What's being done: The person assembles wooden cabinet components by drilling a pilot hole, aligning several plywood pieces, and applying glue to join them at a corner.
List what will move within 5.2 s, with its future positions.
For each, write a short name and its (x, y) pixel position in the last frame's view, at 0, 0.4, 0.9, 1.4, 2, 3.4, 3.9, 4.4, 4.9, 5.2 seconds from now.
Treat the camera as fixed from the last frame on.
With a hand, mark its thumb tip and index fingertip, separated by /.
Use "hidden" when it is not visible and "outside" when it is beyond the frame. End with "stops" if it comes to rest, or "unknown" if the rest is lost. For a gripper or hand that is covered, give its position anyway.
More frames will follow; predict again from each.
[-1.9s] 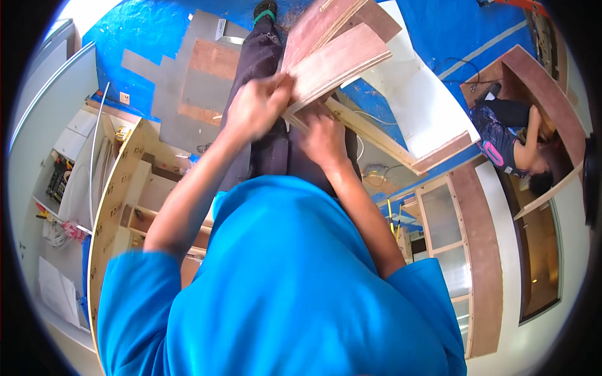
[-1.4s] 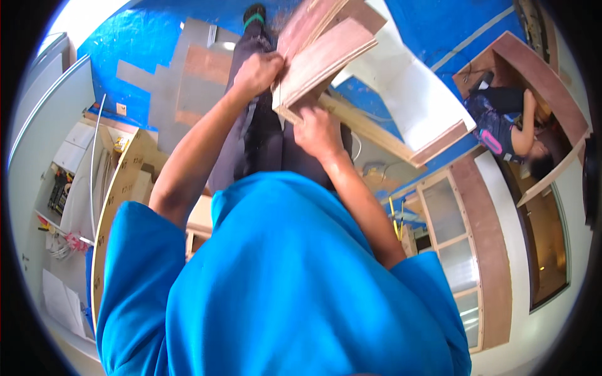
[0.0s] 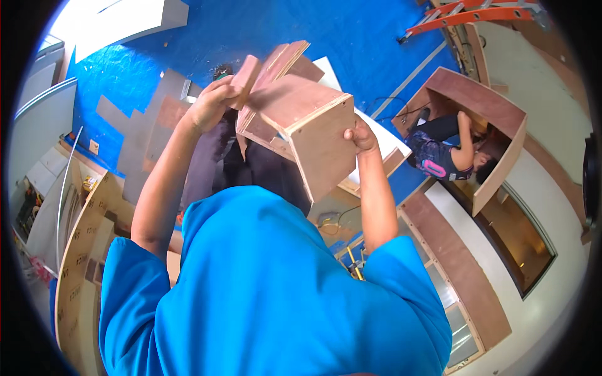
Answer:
L-shaped plywood corner piece: (303, 124) (288, 120) (262, 180) (273, 177) (276, 169) (237, 134) (245, 127) (243, 136) (247, 130) (242, 139)
small wooden sanding block: (245, 81) (272, 77) (257, 121) (248, 132) (246, 135) (214, 107) (232, 122) (236, 125) (239, 128) hidden
left hand: (235, 89)/(247, 77) (258, 77)/(275, 80) (251, 117)/(258, 124) (246, 131)/(249, 139) (246, 133)/(247, 143) (218, 114)/(216, 123) (240, 124)/(240, 128) (247, 113)/(244, 116) (234, 129)/(237, 131) (247, 115)/(247, 122)
right hand: (343, 135)/(325, 116) (343, 124)/(311, 108) (310, 168)/(294, 161) (310, 159)/(295, 161) (310, 144)/(295, 144) (263, 143)/(266, 123) (253, 148)/(254, 122) (253, 151)/(253, 128) (252, 151)/(255, 124) (255, 158)/(256, 130)

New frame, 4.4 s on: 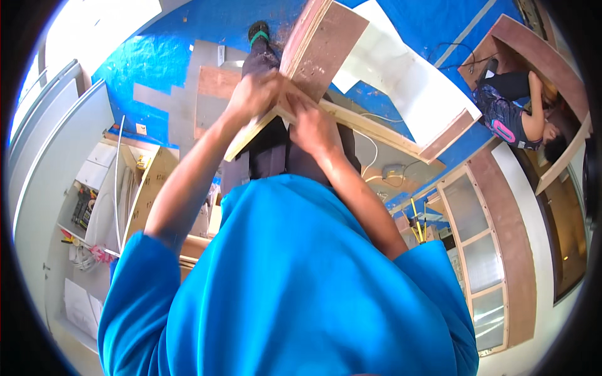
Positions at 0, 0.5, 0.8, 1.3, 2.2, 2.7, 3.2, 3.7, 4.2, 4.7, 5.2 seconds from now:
L-shaped plywood corner piece: (280, 107) (284, 98) (280, 110) (281, 104) (287, 95) (280, 108) (272, 113) (271, 112) (334, 103) (385, 108) (399, 109)
small wooden sanding block: (265, 101) (271, 102) hidden hidden (273, 101) hidden hidden hidden (243, 52) (316, 60) (312, 61)
left hand: (278, 81)/(277, 83) (264, 106)/(270, 106) (278, 86)/(282, 91) (262, 95)/(270, 83) (270, 106)/(276, 103) (276, 80)/(277, 85) (276, 69)/(276, 74) (281, 65)/(277, 69) (254, 62)/(235, 39) (306, 77)/(308, 51) (301, 80)/(301, 52)
right hand: (295, 122)/(291, 96) (294, 121)/(292, 91) (299, 129)/(295, 99) (299, 117)/(295, 92) (299, 125)/(293, 96) (299, 122)/(295, 95) (300, 123)/(292, 95) (303, 120)/(294, 94) (371, 106)/(363, 89) (413, 111)/(405, 92) (417, 118)/(406, 91)

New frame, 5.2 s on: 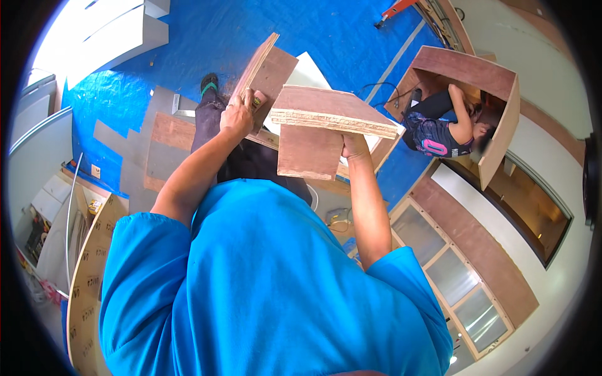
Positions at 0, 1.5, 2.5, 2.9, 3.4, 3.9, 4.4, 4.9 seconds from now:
L-shaped plywood corner piece: (325, 120) (283, 32) (343, 20) (339, 15) (328, 22) (308, 24) (254, 74) (223, 129)
small wooden sanding block: (257, 99) (191, 23) outside outside outside outside (178, 61) (201, 121)
left hand: (247, 114)/(249, 91) (175, 27)/(205, 17) outside outside outside outside (170, 59)/(181, 59) (200, 121)/(201, 114)
right hand: (338, 121)/(329, 108) (325, 62)/(337, 33) (346, 62)/(368, 46) (343, 58)/(364, 41) (334, 62)/(354, 46) (321, 63)/(336, 45) (276, 93)/(281, 74) (245, 135)/(248, 114)

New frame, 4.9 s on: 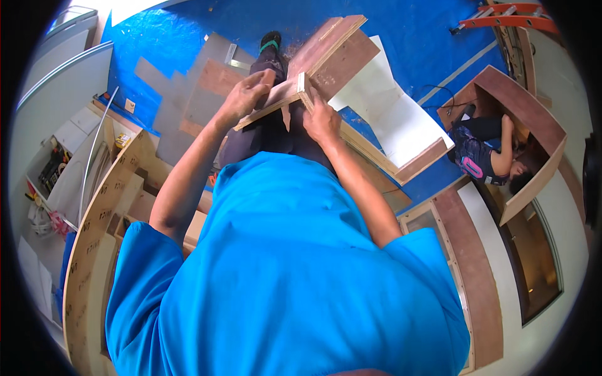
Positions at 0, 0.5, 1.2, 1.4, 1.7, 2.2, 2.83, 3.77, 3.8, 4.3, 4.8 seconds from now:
L-shaped plywood corner piece: (285, 97) (281, 102) (303, 97) (296, 100) (289, 97) (301, 98) (289, 98) (287, 101) (288, 100) (279, 102) (380, 126)
small wooden sanding block: (264, 85) (280, 82) (301, 80) (301, 79) (301, 77) (300, 75) hidden hidden hidden hidden (330, 73)
left hand: (265, 85)/(264, 77) (292, 70)/(290, 74) (300, 87)/(298, 83) (304, 75)/(302, 76) (302, 65)/(297, 70) (297, 80)/(299, 77) (304, 70)/(302, 71) (302, 71)/(299, 76) (302, 65)/(299, 70) (290, 62)/(286, 63) (315, 85)/(316, 68)
right hand: (307, 109)/(314, 88) (295, 121)/(300, 95) (304, 122)/(310, 93) (306, 118)/(312, 92) (304, 118)/(308, 92) (308, 119)/(312, 94) (308, 114)/(311, 91) (309, 115)/(311, 88) (308, 114)/(309, 86) (310, 113)/(311, 87) (410, 140)/(412, 130)

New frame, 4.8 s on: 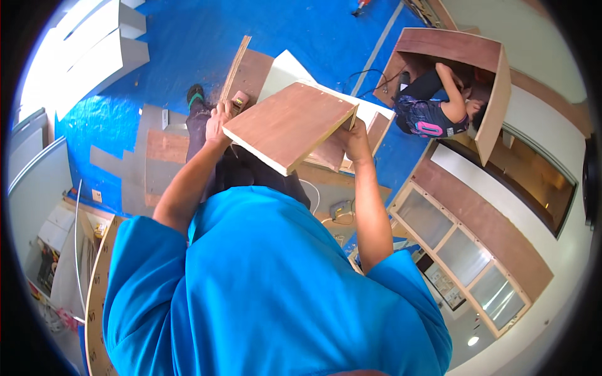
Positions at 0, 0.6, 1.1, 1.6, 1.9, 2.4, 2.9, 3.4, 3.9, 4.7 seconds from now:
L-shaped plywood corner piece: (296, 126) (329, 122) (334, 132) (218, 129) (118, 215) (83, 273) (83, 300) (79, 293) (74, 259) (94, 299)
left hand: (235, 118)/(230, 102) (274, 113)/(274, 75) (280, 121)/(297, 110) (164, 177)/(190, 148) (114, 247)/(116, 225) (122, 286)/(107, 269) (92, 324)/(88, 306) (83, 306)/(88, 302) (78, 270)/(83, 265) (98, 292)/(99, 288)
right hand: (331, 125)/(329, 115) (351, 120)/(346, 108) (344, 121)/(330, 104) (264, 130)/(257, 109) (153, 193)/(121, 174) (67, 276)/(60, 242) (57, 280)/(54, 269) (45, 253)/(52, 256) (48, 232)/(53, 230) (73, 278)/(76, 279)

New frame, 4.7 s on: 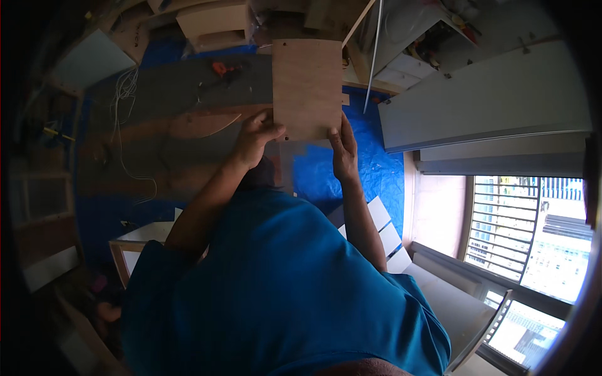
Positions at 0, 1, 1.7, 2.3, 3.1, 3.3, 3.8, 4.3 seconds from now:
L-shaped plywood corner piece: (307, 92) (299, 27) (321, 4) outside outside outside outside outside
left hand: (283, 125)/(287, 115) (286, 26)/(288, 25) (242, 60)/(235, 59) outside outside outside outside (276, 3)/(276, 9)
right hand: (333, 129)/(338, 111) (306, 36)/(316, 33) (344, 0)/(334, 5) outside outside outside outside outside

